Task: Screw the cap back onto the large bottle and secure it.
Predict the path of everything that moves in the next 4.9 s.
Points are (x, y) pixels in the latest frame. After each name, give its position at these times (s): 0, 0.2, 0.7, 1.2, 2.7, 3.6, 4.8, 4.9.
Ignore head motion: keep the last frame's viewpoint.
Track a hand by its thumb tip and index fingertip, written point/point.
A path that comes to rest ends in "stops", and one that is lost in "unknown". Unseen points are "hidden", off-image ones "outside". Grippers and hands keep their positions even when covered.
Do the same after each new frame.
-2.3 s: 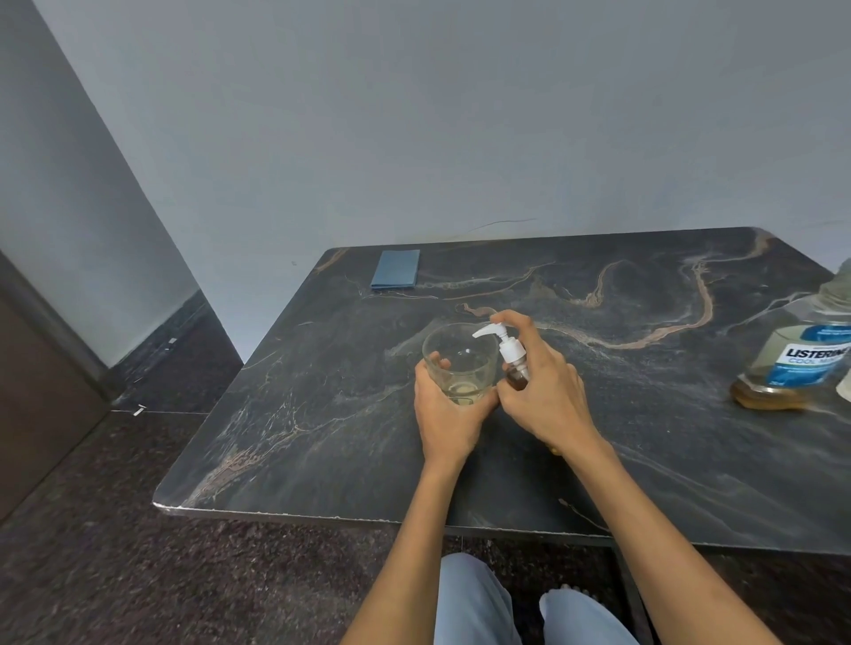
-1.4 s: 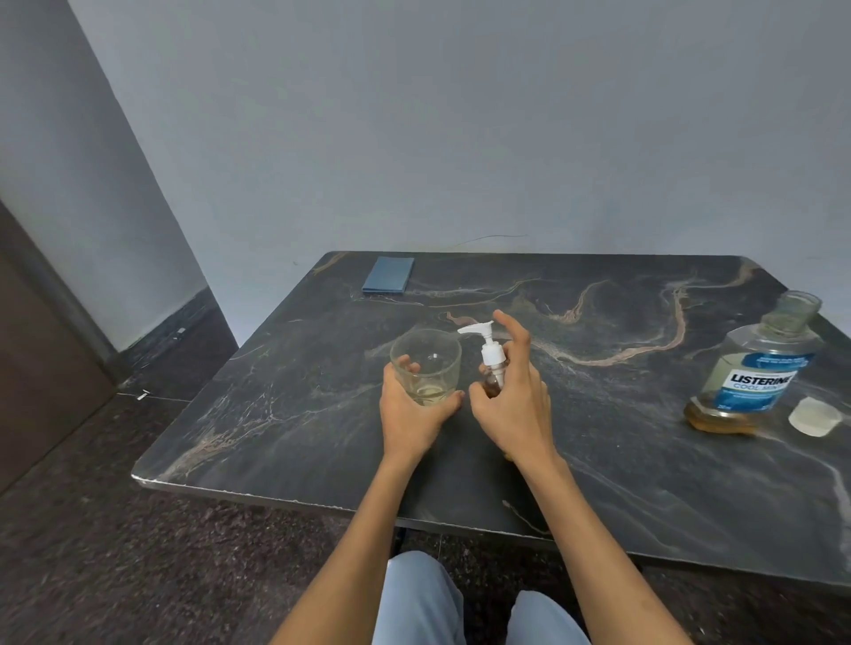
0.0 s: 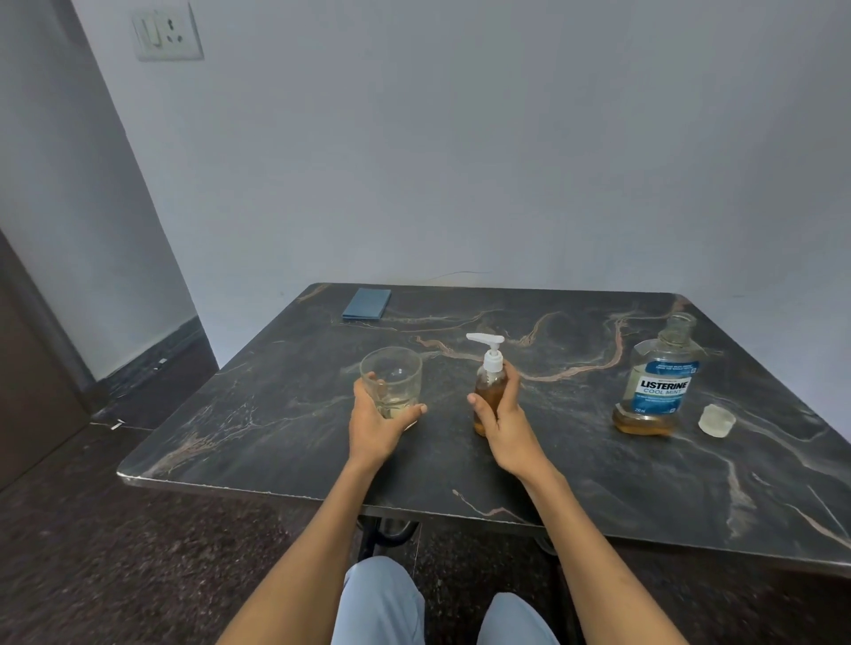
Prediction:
clear glass cup: (392, 380) (392, 381) (392, 379) (393, 373) (421, 285) stops
small pump bottle: (489, 388) (488, 389) (489, 388) (490, 381) (493, 286) stops
left hand: (424, 407)/(378, 375) (421, 406)/(374, 381) (413, 401)/(372, 376) (410, 404)/(381, 371) (432, 298)/(408, 286) (423, 361)/(392, 325) (638, 403)/(599, 358) (656, 398)/(611, 351)
right hand: (470, 393)/(495, 357) (471, 394)/(491, 364) (474, 399)/(486, 379) (478, 394)/(486, 372) (485, 288)/(494, 277) (473, 364)/(507, 332) (721, 432)/(755, 406) (730, 422)/(762, 400)

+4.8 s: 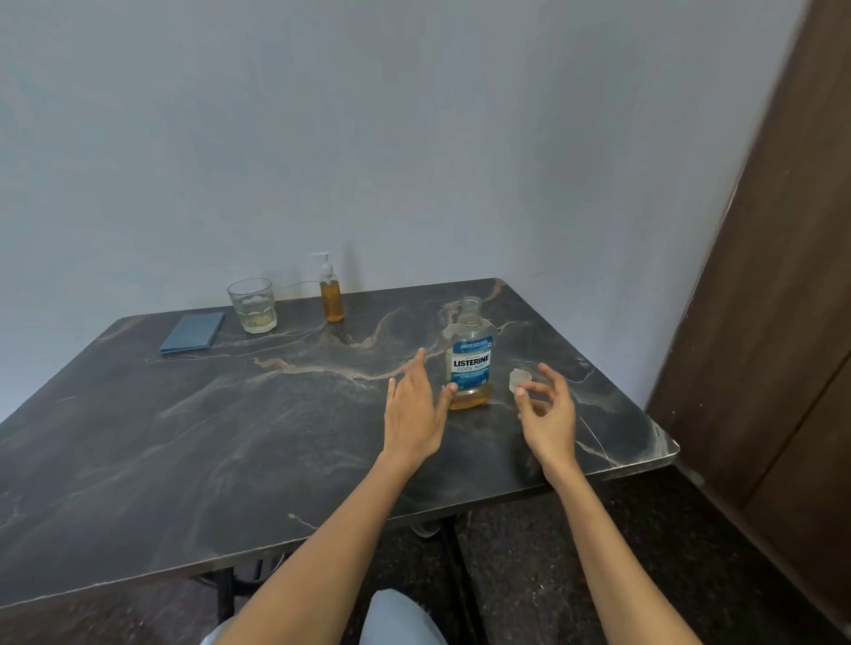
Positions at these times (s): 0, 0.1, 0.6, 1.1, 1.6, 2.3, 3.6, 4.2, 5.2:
large Listerine bottle: (469, 359) (469, 359) (470, 357) (448, 360) (436, 365) stops
translucent white bottle cap: (519, 380) (519, 380) (520, 379) (520, 372) (463, 292) (438, 300) (433, 314) stops
left hand: (453, 381)/(419, 347) (466, 373)/(429, 339) (469, 369)/(458, 347) (445, 374)/(435, 352) (428, 384)/(421, 364) (424, 387)/(420, 366) (422, 389)/(420, 370) (425, 389)/(422, 369) (404, 398)/(392, 377)
right hand: (517, 390)/(538, 363) (524, 381)/(543, 357) (514, 382)/(533, 361) (510, 375)/(526, 363) (454, 301)/(457, 271) (452, 300)/(413, 285) (425, 314)/(407, 296) (444, 313)/(448, 295) (454, 393)/(455, 375)

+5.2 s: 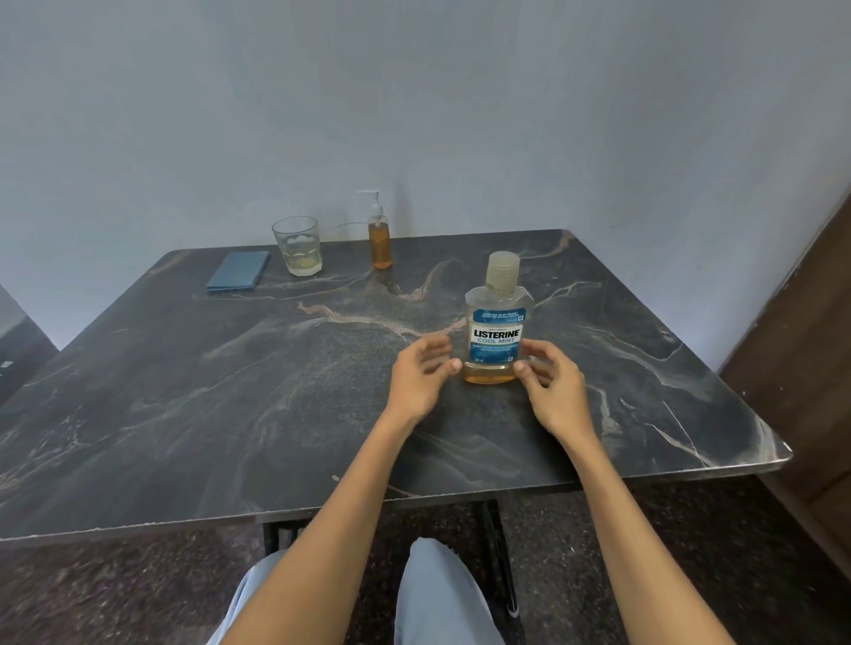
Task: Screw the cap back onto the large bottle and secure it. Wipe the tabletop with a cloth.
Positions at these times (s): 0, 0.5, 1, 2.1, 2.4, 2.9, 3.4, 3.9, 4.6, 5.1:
large Listerine bottle: (495, 331) (495, 321) (472, 232) stops
translucent white bottle cap: (503, 270) (503, 261) (473, 182) stops
folded blue cloth: (238, 271) (238, 271) (238, 271) (238, 271) (238, 271) (238, 271) (237, 266) (197, 328) (143, 437) (36, 442)
left hand: (458, 362)/(445, 338) (463, 354)/(463, 341) (451, 282)/(448, 251) (407, 288)/(407, 262) (297, 300)/(294, 270) (172, 308)/(173, 286) (218, 287)/(228, 275) (181, 356)/(180, 364) (82, 490)/(89, 467) outside
right hand: (516, 361)/(517, 341) (512, 349)/(514, 329) (484, 269)/(491, 241) (493, 290)/(498, 250) (422, 314)/(410, 267) (241, 296)/(235, 265) (232, 289)/(229, 274) (210, 356)/(189, 348) (99, 472)/(133, 439) outside

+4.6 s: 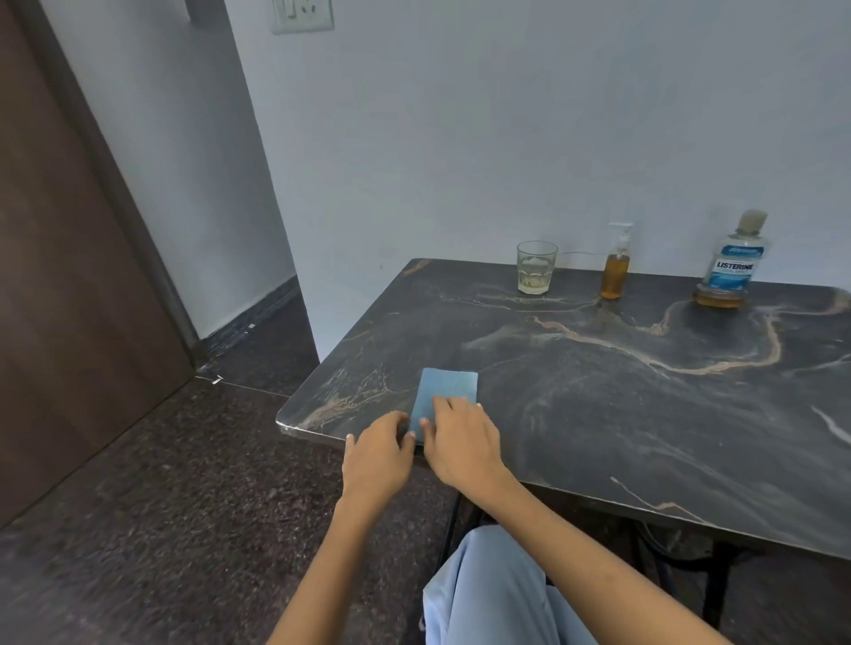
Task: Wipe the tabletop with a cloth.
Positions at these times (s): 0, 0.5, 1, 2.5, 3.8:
folded blue cloth: (444, 398) (362, 383) (420, 368) (627, 437) (761, 443)
left hand: (408, 425)/(405, 410) (330, 426)/(305, 403) (325, 423)/(290, 410) (488, 405)/(452, 385) (683, 410)/(632, 388)
right hand: (425, 415)/(437, 397) (338, 397)/(338, 372) (406, 378)/(400, 356) (625, 458)/(605, 418) (759, 465)/(732, 423)

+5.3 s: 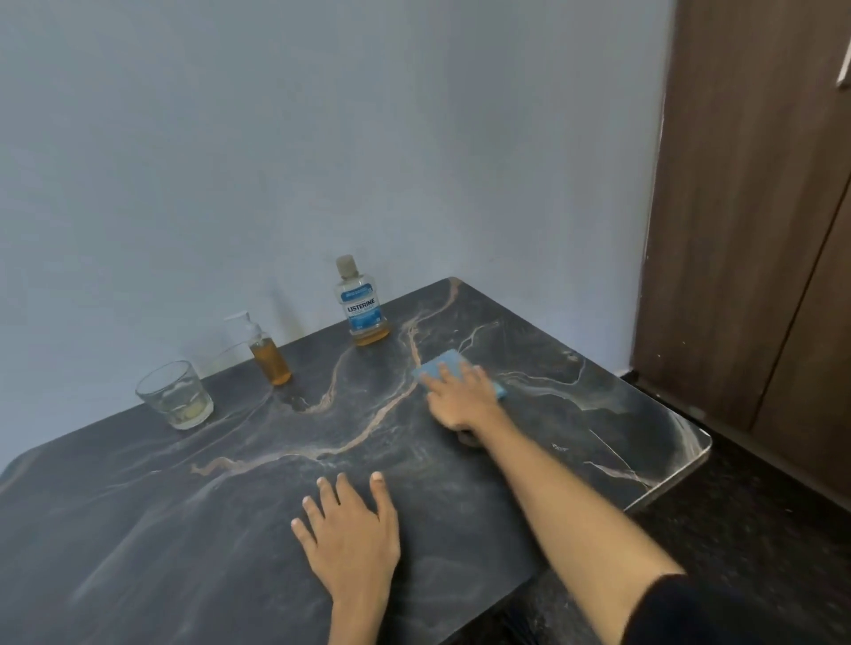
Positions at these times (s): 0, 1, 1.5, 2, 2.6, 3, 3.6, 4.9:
folded blue cloth: (452, 374) (275, 464) (278, 478) outside (13, 556) outside outside (318, 402)
left hand: (374, 475)/(337, 473) (249, 522)/(208, 521) (94, 610)/(58, 614) outside outside outside outside (237, 478)/(209, 466)
right hand: (431, 391)/(424, 371) (261, 490)/(244, 472) (284, 498)/(263, 478) outside outside outside outside (318, 413)/(306, 403)

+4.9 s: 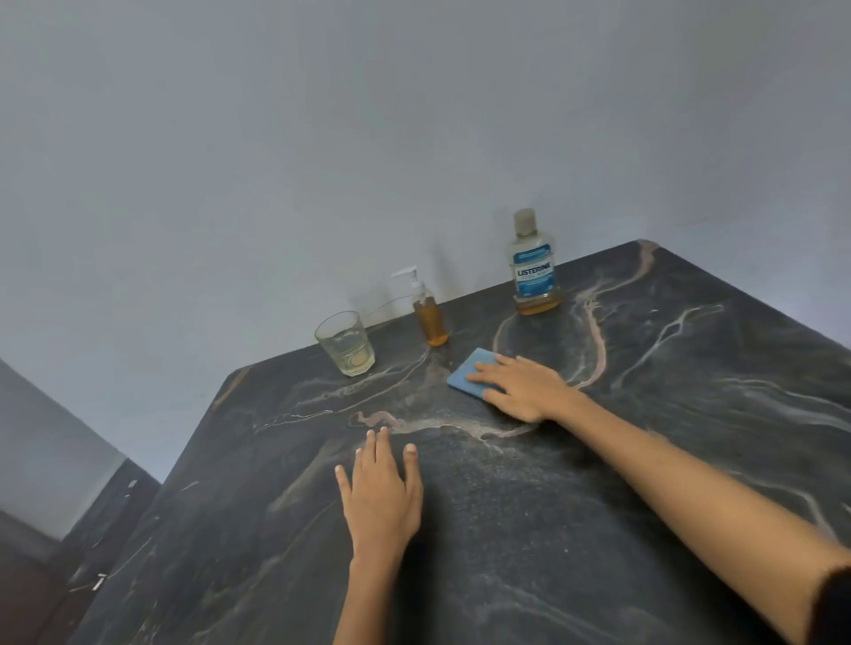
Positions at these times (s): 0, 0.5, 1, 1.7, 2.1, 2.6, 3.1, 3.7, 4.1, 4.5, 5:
folded blue cloth: (480, 374) (561, 413) (686, 309) (687, 316) (475, 406) (355, 400) (275, 415) (235, 417) (221, 404) (291, 382) (299, 407)
left hand: (405, 443)/(378, 423) (457, 427)/(430, 407) (447, 421)/(419, 401) (388, 440)/(368, 423) (349, 453)/(327, 437) (240, 483)/(223, 472) (204, 474)/(188, 465) (195, 441)/(184, 428) (196, 420)/(191, 409) (236, 386)/(224, 371) (368, 334)/(329, 330)
right hand: (481, 387)/(466, 372) (576, 435)/(545, 412) (656, 315)/(652, 298) (652, 316)/(661, 297) (484, 425)/(462, 404) (347, 415)/(343, 397) (275, 431)/(269, 414) (244, 428)/(231, 415) (218, 414)/(209, 406) (286, 395)/(282, 376) (313, 422)/(303, 408)

